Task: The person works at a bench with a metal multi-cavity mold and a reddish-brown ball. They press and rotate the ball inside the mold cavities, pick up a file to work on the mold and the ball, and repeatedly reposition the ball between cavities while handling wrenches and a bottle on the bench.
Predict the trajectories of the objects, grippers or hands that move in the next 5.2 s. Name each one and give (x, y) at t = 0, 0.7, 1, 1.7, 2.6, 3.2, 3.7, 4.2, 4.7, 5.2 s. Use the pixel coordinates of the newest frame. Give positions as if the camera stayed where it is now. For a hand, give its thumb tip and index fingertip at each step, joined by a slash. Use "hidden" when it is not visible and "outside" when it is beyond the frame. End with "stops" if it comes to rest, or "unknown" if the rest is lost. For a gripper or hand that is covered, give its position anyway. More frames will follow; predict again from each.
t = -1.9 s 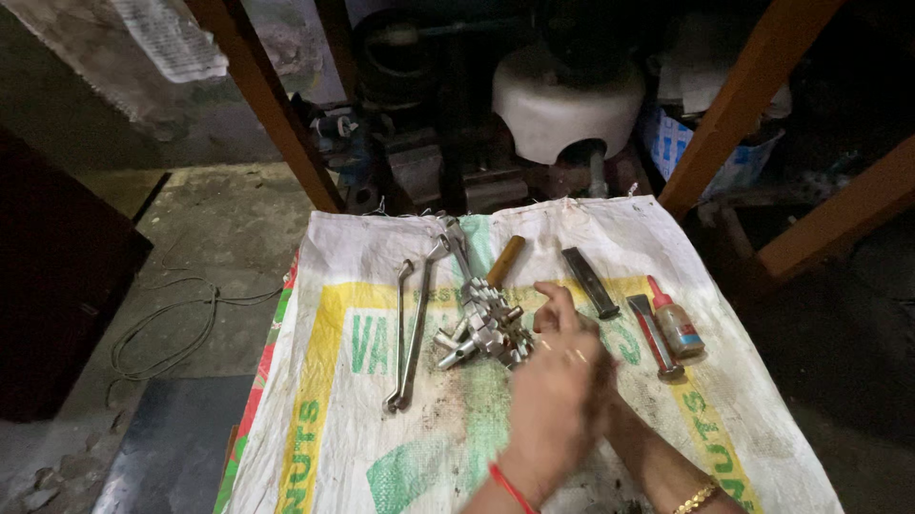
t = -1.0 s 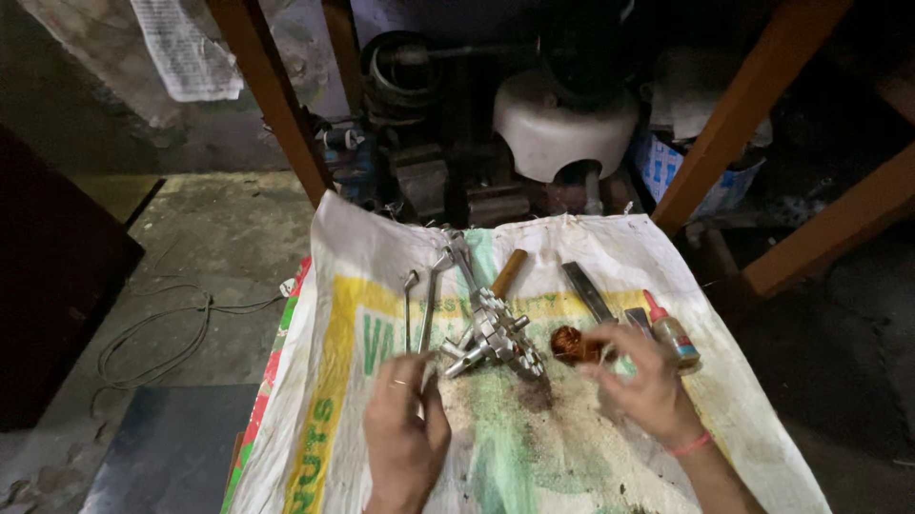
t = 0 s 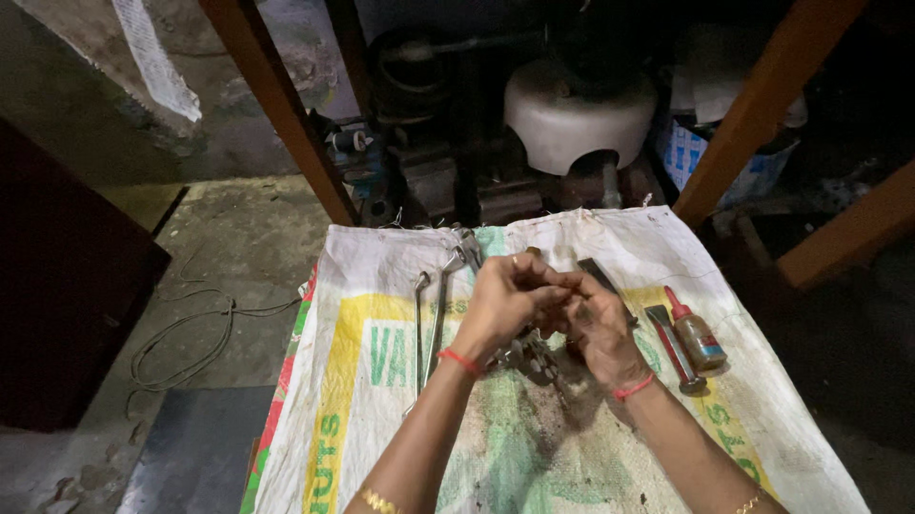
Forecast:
small copper wire ball: (539, 273) (529, 251) (521, 245) (538, 254) (554, 271) (553, 271) (566, 282) (578, 295) (558, 272) (562, 286)
left hand: (563, 289)/(563, 279) (527, 247)/(533, 237) (521, 243)/(523, 233) (538, 250)/(535, 237) (556, 269)/(556, 250) (563, 274)/(559, 258) (565, 280)/(569, 262) (575, 298)/(580, 279) (560, 274)/(561, 256) (561, 282)/(567, 263)
right hand: (567, 305)/(551, 276) (634, 277)/(617, 297) (641, 308)/(627, 329) (766, 320)/(764, 270) (582, 270)/(573, 271) (554, 308)/(557, 312) (580, 279)/(574, 282) (606, 277)/(605, 286) (551, 315)/(556, 318) (574, 288)/(564, 288)

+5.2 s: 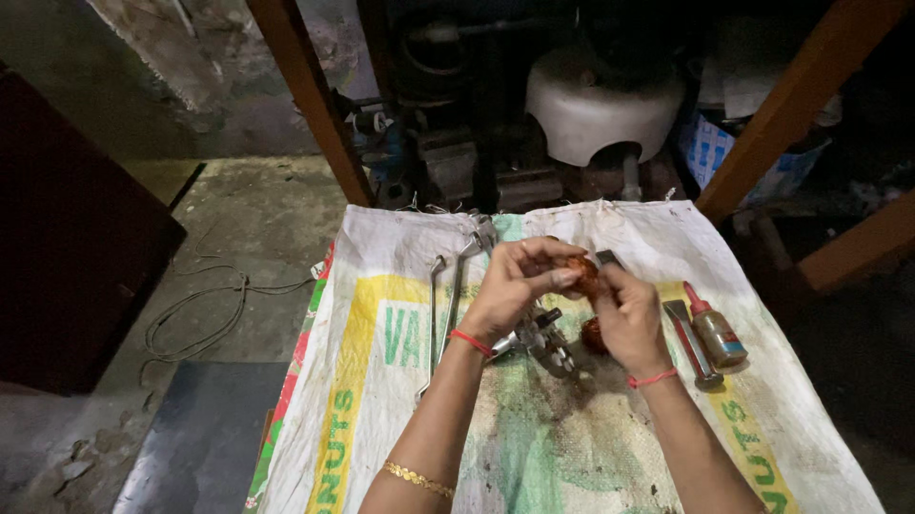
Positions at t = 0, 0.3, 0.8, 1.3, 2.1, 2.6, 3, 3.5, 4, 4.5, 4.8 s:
small copper wire ball: (580, 276) (577, 268) (574, 265) (587, 288) (527, 234) (544, 239) (545, 239) (553, 244) (565, 259) (572, 264) (579, 269)
large copper wire ball: (595, 336) (595, 336) (595, 336) (595, 336) (638, 373) (631, 383) stops
left hand: (576, 273)/(583, 255) (579, 272)/(582, 255) (575, 264)/(578, 247) (583, 286)/(594, 270) (521, 232)/(522, 219) (539, 237)/(537, 222) (542, 239)/(536, 227) (551, 239)/(557, 225) (567, 253)/(574, 239) (568, 260)/(573, 244) (581, 272)/(581, 256)
right hand: (589, 280)/(578, 280) (580, 300)/(577, 303) (561, 308)/(559, 307) (600, 275)/(595, 283) (650, 340)/(652, 294) (592, 238)/(592, 209) (567, 285)/(566, 289) (696, 241)/(689, 253) (609, 275)/(604, 243) (575, 292)/(571, 300) (577, 290)/(579, 294)

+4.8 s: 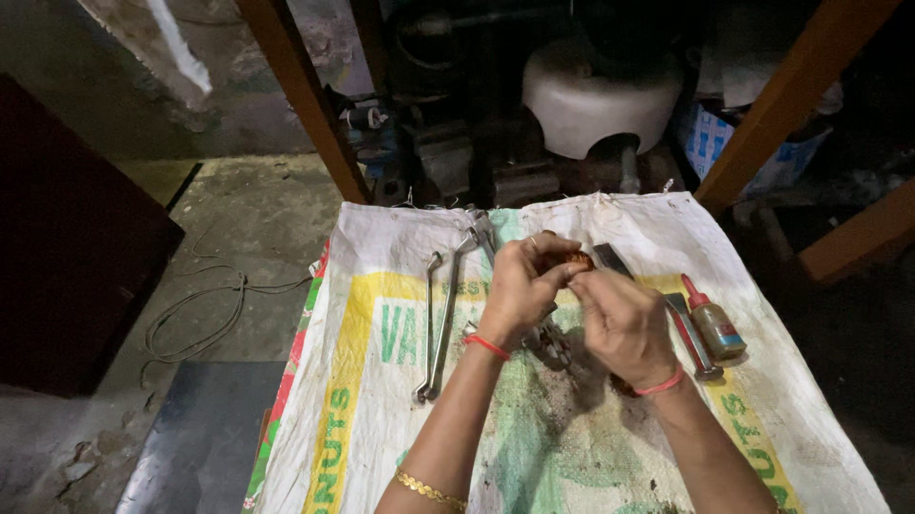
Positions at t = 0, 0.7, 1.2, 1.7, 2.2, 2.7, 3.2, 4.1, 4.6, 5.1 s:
small copper wire ball: (578, 263) (568, 256) (592, 284) (583, 271) (591, 285) (582, 278) (584, 266) (577, 261) (587, 280) (593, 300)
left hand: (580, 266)/(580, 250) (567, 256)/(570, 236) (585, 284)/(594, 264) (582, 276)/(585, 258) (586, 288)/(594, 269) (576, 273)/(582, 255) (575, 262)/(572, 255) (577, 258)/(580, 256) (584, 278)/(595, 270) (585, 293)/(592, 291)
right hand: (575, 284)/(578, 288) (569, 293)/(566, 296) (601, 259)/(600, 266) (595, 289)/(598, 288) (608, 267)/(600, 278) (595, 272)/(582, 278) (583, 280)/(582, 272) (587, 274)/(596, 279) (609, 268)/(614, 270) (611, 280)/(604, 293)

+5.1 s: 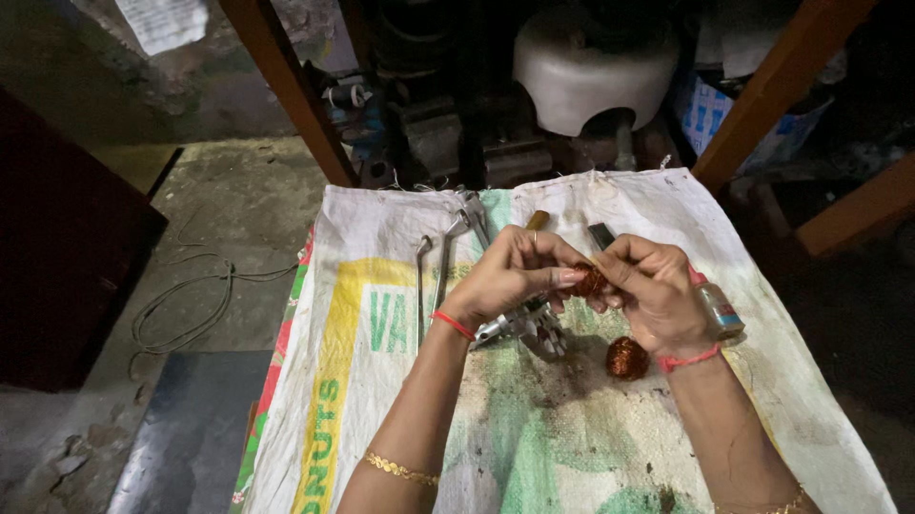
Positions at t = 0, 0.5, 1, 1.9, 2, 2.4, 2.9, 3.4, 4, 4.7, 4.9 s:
small copper wire ball: (588, 281) (597, 288) (561, 228) (588, 269) (589, 268) (556, 225) (527, 203) (524, 200) (537, 206) (545, 214) (564, 229)
left hand: (580, 274)/(587, 272) (589, 284)/(595, 282) (556, 228)/(560, 223) (586, 265)/(593, 262) (584, 264)/(592, 262) (543, 218)/(556, 219) (511, 202)/(529, 199) (508, 198)/(524, 197) (522, 202)/(536, 200) (540, 211)/(546, 207) (563, 225)/(563, 219)
right hand: (606, 261)/(599, 274) (605, 254)/(603, 265) (560, 267)/(558, 278) (606, 243)/(603, 252) (604, 247)/(598, 252) (574, 258)/(569, 262) (640, 239)/(624, 250) (746, 203)/(731, 220) (694, 244)/(694, 212) (552, 257)/(555, 257) (559, 258)/(563, 260)

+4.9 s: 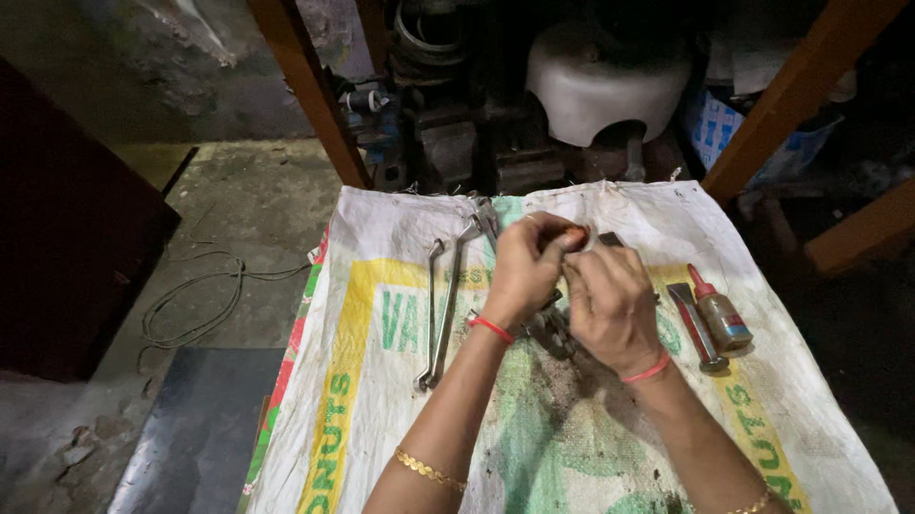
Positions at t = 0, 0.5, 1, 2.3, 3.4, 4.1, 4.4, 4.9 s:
small copper wire ball: (573, 237) (584, 250) (583, 239) (584, 258) (578, 244) (594, 268) (581, 251) (589, 259)
left hand: (572, 233)/(573, 228) (581, 242)/(589, 239) (577, 235)/(585, 216) (580, 253)/(591, 225) (577, 247)/(582, 225) (591, 268)/(606, 245) (576, 253)/(585, 227) (586, 267)/(596, 239)
right hand: (568, 266)/(572, 268) (599, 248)/(594, 249) (587, 262)/(589, 266) (601, 242)/(602, 249) (582, 274)/(580, 283) (607, 243)/(608, 248) (588, 256)/(583, 263) (608, 255)/(606, 260)

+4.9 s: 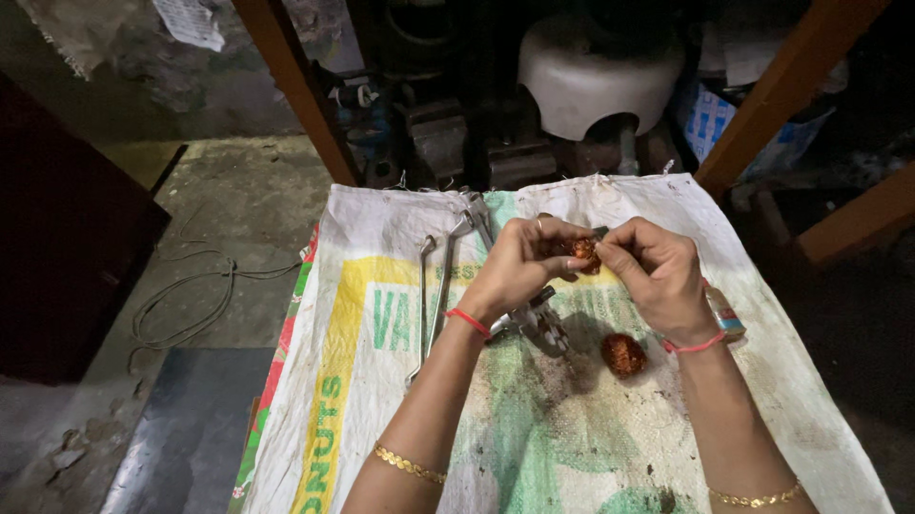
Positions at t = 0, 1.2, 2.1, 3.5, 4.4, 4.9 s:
small copper wire ball: (583, 254) (571, 239) (573, 242) (576, 238) (540, 211) (527, 206)
large copper wire ball: (622, 354) (622, 354) (622, 354) (622, 354) (604, 364) (583, 372)
left hand: (580, 262)/(590, 233) (568, 242)/(574, 221) (565, 244)/(573, 221) (573, 247)/(574, 221) (531, 207)/(543, 199) (519, 198)/(531, 193)
right hand: (602, 249)/(600, 254) (577, 262)/(567, 263) (577, 257)/(567, 253) (594, 243)/(574, 260) (582, 294)/(566, 287) (627, 256)/(622, 255)

